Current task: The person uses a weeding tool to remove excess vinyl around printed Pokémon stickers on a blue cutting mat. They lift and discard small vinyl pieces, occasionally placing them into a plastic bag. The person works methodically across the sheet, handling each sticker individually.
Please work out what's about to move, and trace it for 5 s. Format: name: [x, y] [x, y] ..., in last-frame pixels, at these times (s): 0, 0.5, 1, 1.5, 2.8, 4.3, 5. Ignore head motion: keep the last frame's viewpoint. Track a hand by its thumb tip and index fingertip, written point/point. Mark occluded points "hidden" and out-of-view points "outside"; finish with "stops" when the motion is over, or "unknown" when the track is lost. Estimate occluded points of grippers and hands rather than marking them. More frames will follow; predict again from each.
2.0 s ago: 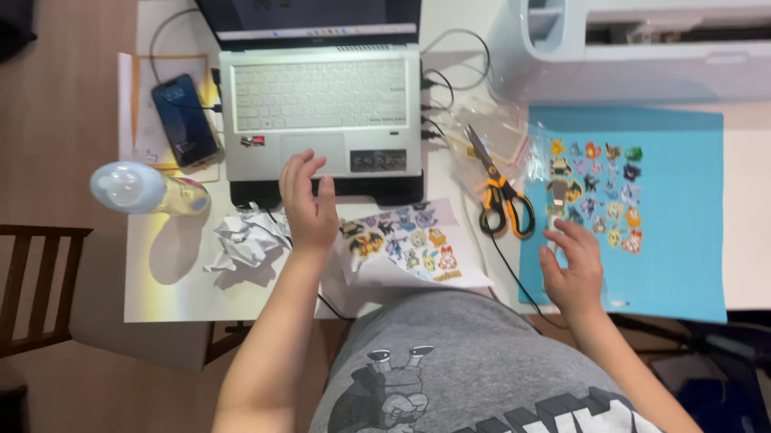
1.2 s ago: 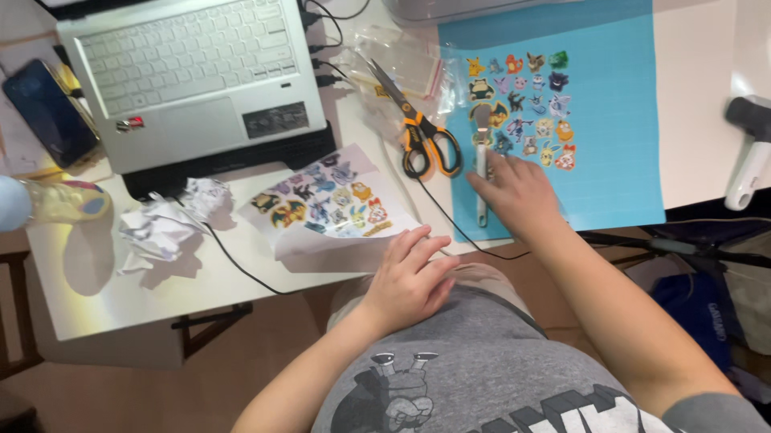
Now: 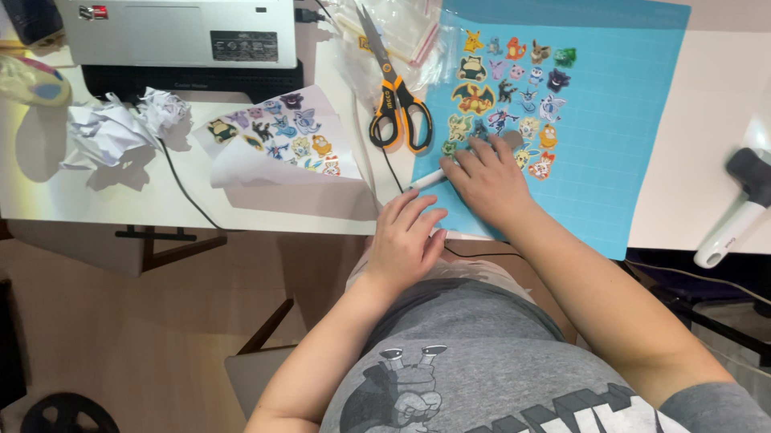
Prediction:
white Cricut spatula tool: [463, 164] [602, 142] [603, 172] [519, 138] [325, 203] [300, 158] [301, 176]
orange and black scissors: [393, 87] [393, 87] [390, 79] [395, 104] [268, 152] [214, 145] [214, 145]
white printed Pokémon sheet: [277, 140] [277, 140] [277, 140] [277, 140] [285, 179] [280, 160] [283, 158]
left hand: [445, 228]/[447, 211] [437, 194]/[435, 173] [415, 98]/[366, 66] [414, 109]/[409, 64] [255, 157]/[245, 136] [264, 224]/[218, 166] [249, 213]/[223, 156]
right hand: [455, 163]/[445, 161] [584, 150]/[594, 142] [589, 191]/[593, 176] [522, 155]/[519, 152] [351, 214]/[345, 206] [332, 163]/[331, 150] [337, 194]/[314, 170]

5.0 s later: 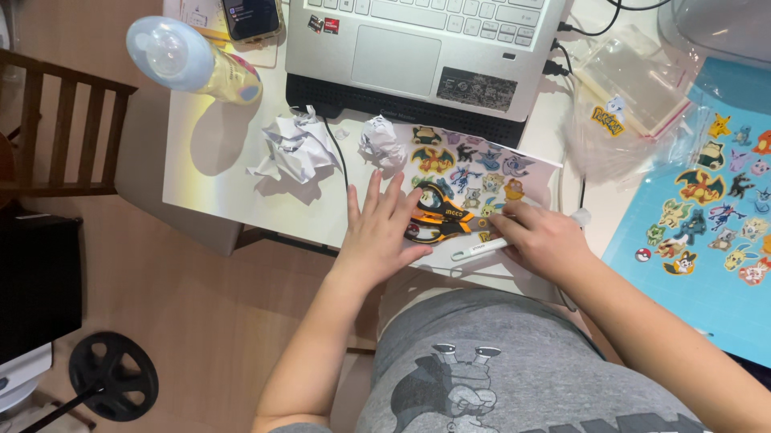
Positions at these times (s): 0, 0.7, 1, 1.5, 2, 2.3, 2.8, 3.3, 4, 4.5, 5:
white Cricut spatula tool: [516, 238] [523, 264] [598, 225] outside [752, 191] outside outside outside outside outside outside
white printed Pokémon sheet: [472, 202] [478, 203] [445, 201] [424, 203] stops
left hand: [429, 252]/[418, 191] [499, 213]/[499, 166] [471, 218]/[474, 171] [624, 142]/[646, 125] [598, 134]/[627, 91] [599, 144]/[625, 103] [634, 273]/[654, 254] [647, 283]/[657, 266] [676, 267]/[688, 267] stops
right hand: [506, 243]/[493, 217] [513, 264]/[502, 242] [578, 215]/[583, 196] outside/[739, 217] [720, 181]/[706, 180] [765, 174]/[753, 171] outside outside outside/[770, 242] stops

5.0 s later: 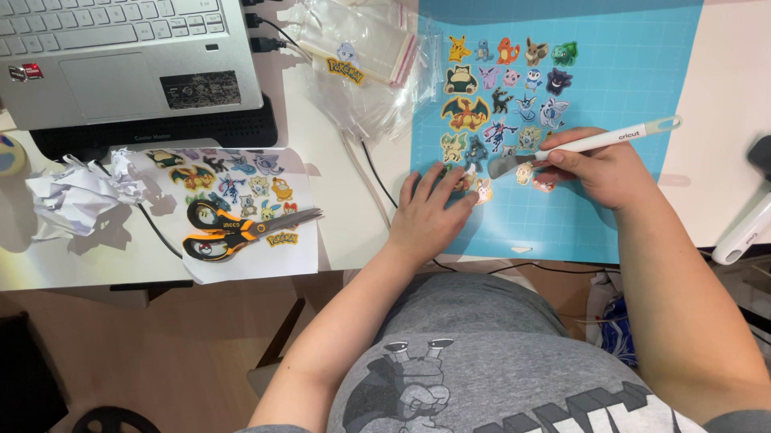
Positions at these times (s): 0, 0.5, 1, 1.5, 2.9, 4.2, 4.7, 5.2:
white Cricut spatula tool: [585, 144] [575, 138] [574, 144] [575, 153] [564, 176] [569, 187] [565, 195] [598, 180]
yellow and black Emolga sticker: [481, 191] [481, 191] [481, 191] [481, 191] [483, 189] [484, 198] [479, 209] [348, 67]
left hand: [464, 199]/[470, 197] [465, 199]/[471, 197] [466, 198]/[471, 197] [466, 206]/[471, 187] [471, 204]/[480, 191] [476, 218]/[479, 191] [469, 209]/[469, 205] [338, 78]/[320, 65]
right hand: [551, 155]/[546, 147] [542, 154]/[533, 147] [543, 159]/[535, 153] [545, 167]/[537, 160] [525, 185]/[520, 176] [535, 191]/[527, 182] [535, 202]/[524, 191] [572, 178]/[561, 167]

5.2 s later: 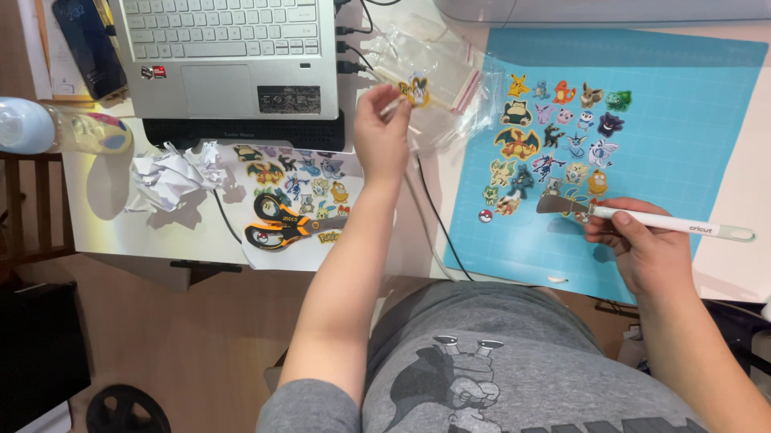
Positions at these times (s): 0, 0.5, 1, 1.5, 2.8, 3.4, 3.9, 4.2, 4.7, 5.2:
white Cricut spatula tool: [643, 219] [663, 224] [628, 226] [728, 225] [720, 179] [723, 175] [722, 176] [721, 171] [711, 175] [705, 182]
left hand: [407, 100]/[393, 88] [409, 138]/[404, 120] [486, 215]/[486, 206] [474, 221]/[485, 214] [552, 234]/[574, 223] stops
right hand: [617, 214]/[607, 203] [634, 215]/[630, 206] [598, 216]/[593, 211] [693, 211]/[690, 206] [673, 186]/[667, 180] [673, 183]/[669, 182] [671, 187]/[666, 184] [671, 184]/[668, 180] [661, 188]/[658, 184] [660, 194]/[653, 188]

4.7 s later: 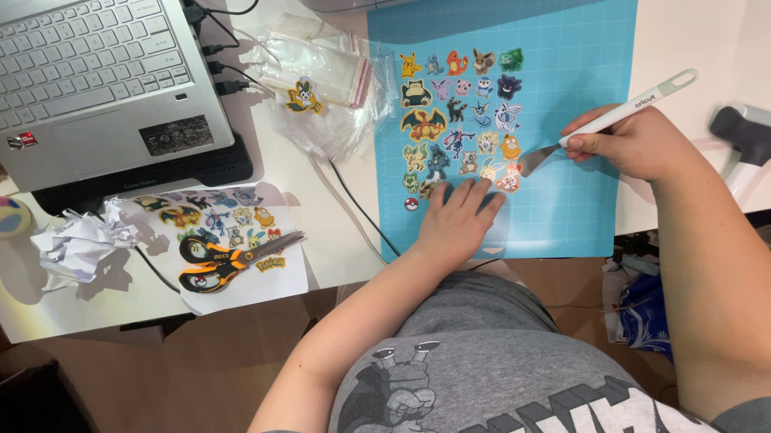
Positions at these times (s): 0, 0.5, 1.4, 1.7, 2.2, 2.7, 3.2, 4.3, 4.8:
white Cricut spatula tool: [608, 119] [605, 126] [587, 145] [568, 154] [589, 184] [586, 183] [610, 171] [504, 241] [466, 266]
white and orange Scorbunny sticker: [510, 178] [510, 178] [509, 180] [501, 176] [498, 166] [310, 139] [319, 115] stops
left hand: [481, 212]/[499, 194] [481, 211]/[499, 194] [485, 209]/[498, 196] [484, 224]/[494, 197] [490, 186]/[496, 172] [322, 131]/[322, 127] [320, 170]/[323, 156] [407, 218]/[403, 202] [409, 216]/[404, 200]
right hand: [568, 141]/[565, 137] [568, 147]/[563, 142] [548, 165]/[543, 160] [537, 173]/[531, 165] [558, 190]/[552, 184] [558, 185]/[552, 186] [602, 163]/[591, 162] [477, 236]/[482, 215] [443, 251]/[454, 244]

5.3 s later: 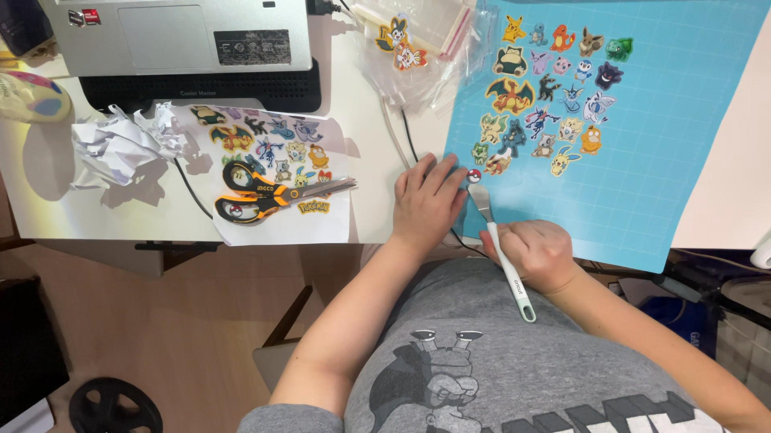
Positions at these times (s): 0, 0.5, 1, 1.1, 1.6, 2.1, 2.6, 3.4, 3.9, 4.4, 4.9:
white Cricut spatula tool: [502, 253] [497, 253] [504, 253] [504, 253] [531, 245] [545, 233] [517, 250] [507, 253] [544, 229] [553, 235] [558, 235]
right hand: [490, 233]/[503, 234] [490, 232]/[499, 236] [497, 231]/[507, 237] [495, 233]/[504, 236] [507, 232]/[515, 222] [516, 220]/[529, 211] [496, 235]/[508, 231] [491, 234]/[502, 233] [515, 215]/[524, 206] [523, 220]/[531, 208] [529, 219]/[537, 211]

